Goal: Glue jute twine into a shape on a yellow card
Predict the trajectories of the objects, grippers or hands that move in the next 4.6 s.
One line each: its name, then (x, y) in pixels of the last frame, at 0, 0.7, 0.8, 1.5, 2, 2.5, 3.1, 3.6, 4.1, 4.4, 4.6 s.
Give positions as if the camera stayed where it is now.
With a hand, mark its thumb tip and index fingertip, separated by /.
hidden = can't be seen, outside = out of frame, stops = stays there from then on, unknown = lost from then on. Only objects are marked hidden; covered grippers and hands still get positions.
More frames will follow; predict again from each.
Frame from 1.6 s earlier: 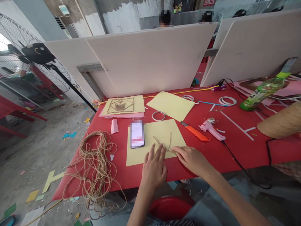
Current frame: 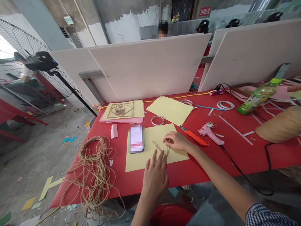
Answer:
right hand: (166, 143)/(164, 143) (169, 138)/(169, 139) (169, 138)/(168, 138) (169, 138)/(168, 139) (168, 138)/(169, 141) (167, 140)/(169, 138) (166, 140)/(169, 137) stops

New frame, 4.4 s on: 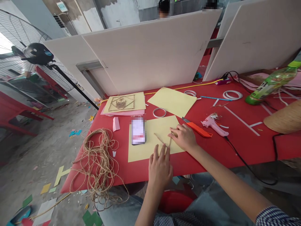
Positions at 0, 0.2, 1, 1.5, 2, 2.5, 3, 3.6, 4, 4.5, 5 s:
left hand: (167, 162)/(169, 148) (167, 163)/(169, 147) (167, 163)/(169, 147) (166, 164)/(169, 147) (166, 164)/(169, 147) (167, 163)/(168, 146) (163, 154)/(162, 140) (161, 153)/(162, 140) (160, 151)/(160, 139) (158, 147)/(158, 136) (158, 145)/(158, 135)

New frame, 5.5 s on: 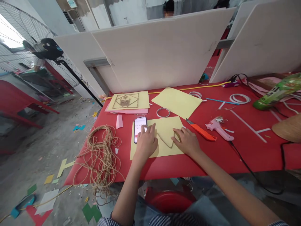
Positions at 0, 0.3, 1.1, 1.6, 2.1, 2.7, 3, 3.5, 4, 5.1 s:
short piece of jute twine: (171, 147) (171, 147) (172, 146) (174, 140) (174, 140) (171, 147) (171, 148) (171, 146) (171, 146) (172, 142)
pink hot glue gun: (218, 127) (218, 127) (218, 127) (218, 127) (218, 127) (229, 120) (222, 124) (193, 129) (187, 129) (186, 127)
left hand: (153, 137)/(155, 126) (164, 157)/(169, 143) (167, 161)/(172, 147) (173, 154)/(173, 140) (172, 152)/(172, 140) (174, 129)/(174, 130) (171, 132)/(170, 133) (168, 140)/(168, 142) stops
right hand: (172, 136)/(173, 130) (174, 134)/(173, 128) (177, 136)/(172, 133) (180, 135)/(174, 129) (203, 127)/(202, 121) (229, 122)/(221, 126) (224, 123)/(213, 129) (192, 131)/(194, 137) (185, 132)/(192, 136) (185, 130)/(185, 134)

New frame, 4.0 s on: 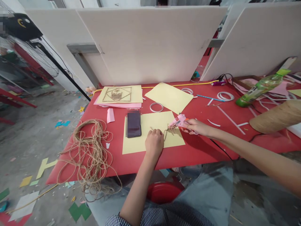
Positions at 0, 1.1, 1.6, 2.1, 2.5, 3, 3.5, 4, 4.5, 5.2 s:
short piece of jute twine: (165, 139) (166, 135) (164, 132) (165, 134) (165, 136) stops
pink hot glue gun: (181, 122) (179, 120) (178, 119) (178, 119) (177, 119) (177, 117) (177, 117) (180, 111) (178, 121) (177, 121)
right hand: (179, 125)/(184, 129) (178, 123)/(178, 127) unknown

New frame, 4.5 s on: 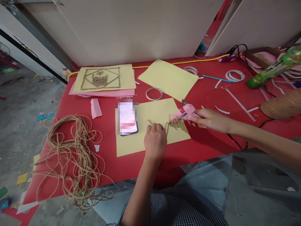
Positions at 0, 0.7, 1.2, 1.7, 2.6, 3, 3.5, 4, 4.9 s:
short piece of jute twine: (167, 133) (167, 133) (167, 133) (166, 134) (168, 128) (168, 125) (169, 124) (169, 124) (170, 122)
pink hot glue gun: (186, 114) (184, 114) (184, 109) (203, 101) (220, 108) stops
left hand: (162, 128)/(162, 131) (162, 128)/(162, 131) (162, 129)/(162, 131) (163, 125)/(162, 128) (172, 141)/(168, 128) (172, 141)/(169, 128) (173, 141)/(170, 126) stops
right hand: (186, 117)/(193, 124) (183, 117)/(196, 123) (182, 113)/(193, 119) (201, 106)/(199, 112) (187, 127)/(176, 124) (179, 127)/(169, 118) (178, 126)/(169, 117) (177, 126)/(169, 117) (177, 123)/(172, 112)

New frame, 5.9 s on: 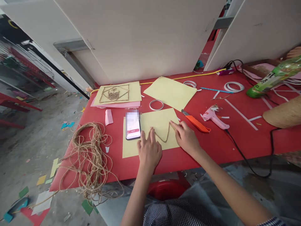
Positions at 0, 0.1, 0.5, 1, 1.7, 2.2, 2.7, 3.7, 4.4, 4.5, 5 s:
short piece of jute twine: (166, 141) (165, 141) (155, 133) (165, 141) stops
pink hot glue gun: (212, 116) (212, 116) (212, 116) (209, 115) (206, 107) (165, 122) (165, 123) (162, 124) (164, 125) stops
left hand: (154, 142)/(153, 129) (152, 142)/(151, 128) (152, 146)/(155, 134) (148, 133)/(151, 129) (154, 136)/(154, 138) (154, 139)/(155, 142) stops
right hand: (177, 130)/(171, 122) (176, 131)/(168, 124) (162, 139)/(153, 133) (209, 123)/(205, 113) (205, 110)/(199, 115) (164, 121)/(164, 128) (164, 124)/(164, 130) (160, 125)/(164, 130) (162, 127)/(170, 132) stops

